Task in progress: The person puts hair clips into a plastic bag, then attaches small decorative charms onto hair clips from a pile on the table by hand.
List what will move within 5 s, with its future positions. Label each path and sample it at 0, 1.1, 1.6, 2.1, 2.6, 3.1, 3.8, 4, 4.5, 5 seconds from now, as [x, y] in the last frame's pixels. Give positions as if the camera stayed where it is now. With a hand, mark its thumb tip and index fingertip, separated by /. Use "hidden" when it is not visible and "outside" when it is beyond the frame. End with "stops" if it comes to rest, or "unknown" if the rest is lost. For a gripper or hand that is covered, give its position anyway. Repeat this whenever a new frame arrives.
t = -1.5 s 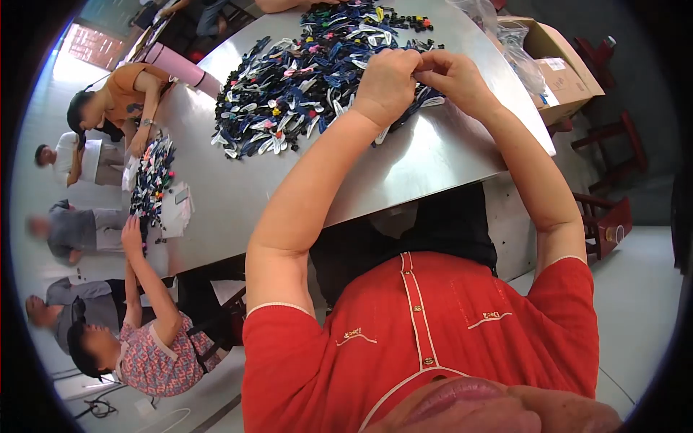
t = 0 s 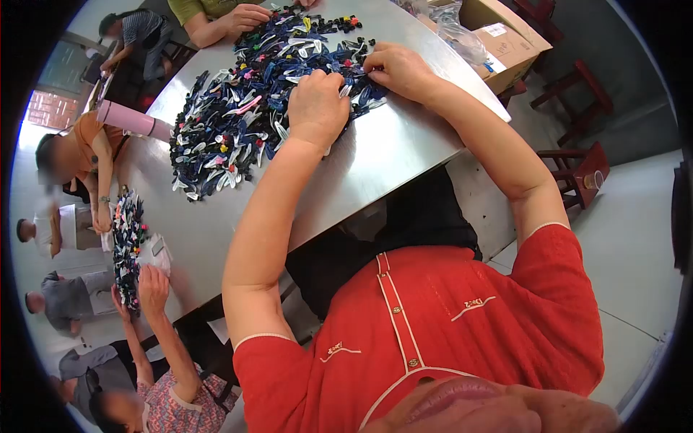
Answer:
pale blue hair clip: hidden hidden hidden hidden hidden hidden [358, 83] [353, 97] [371, 67] hidden
left hand: [339, 95]/[339, 87] [369, 78]/[370, 74] [370, 68]/[361, 61] [358, 91]/[354, 92] [368, 77]/[363, 75] [358, 101]/[348, 101] [350, 90]/[343, 89] [347, 105]/[338, 105] [339, 114]/[334, 106] [314, 90]/[314, 79]
right hand: [371, 73]/[367, 67] [417, 43]/[416, 39] [377, 71]/[373, 62] [461, 24]/[462, 20] [383, 71]/[380, 66] [460, 32]/[461, 31] [362, 86]/[360, 73] [356, 99]/[357, 86] [377, 73]/[374, 62] [429, 34]/[426, 27]

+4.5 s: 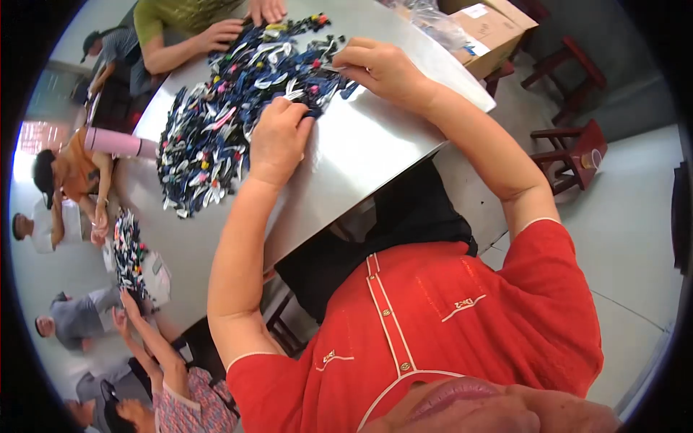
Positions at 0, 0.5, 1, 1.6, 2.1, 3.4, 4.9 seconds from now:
navy snap hair clip: hidden hidden hidden hidden hidden [366, 93] [339, 112]
left hand: [310, 120]/[304, 112] [283, 98]/[281, 87] [282, 131]/[267, 133] [293, 126]/[295, 118] [350, 103]/[344, 99] [332, 122]/[315, 117] [299, 91]/[298, 79]
right hand: [344, 73]/[338, 63] [398, 24]/[395, 16] [320, 91]/[318, 85] [438, 18]/[433, 13] [358, 103]/[351, 95] [375, 87]/[365, 76] [357, 53]/[357, 47]

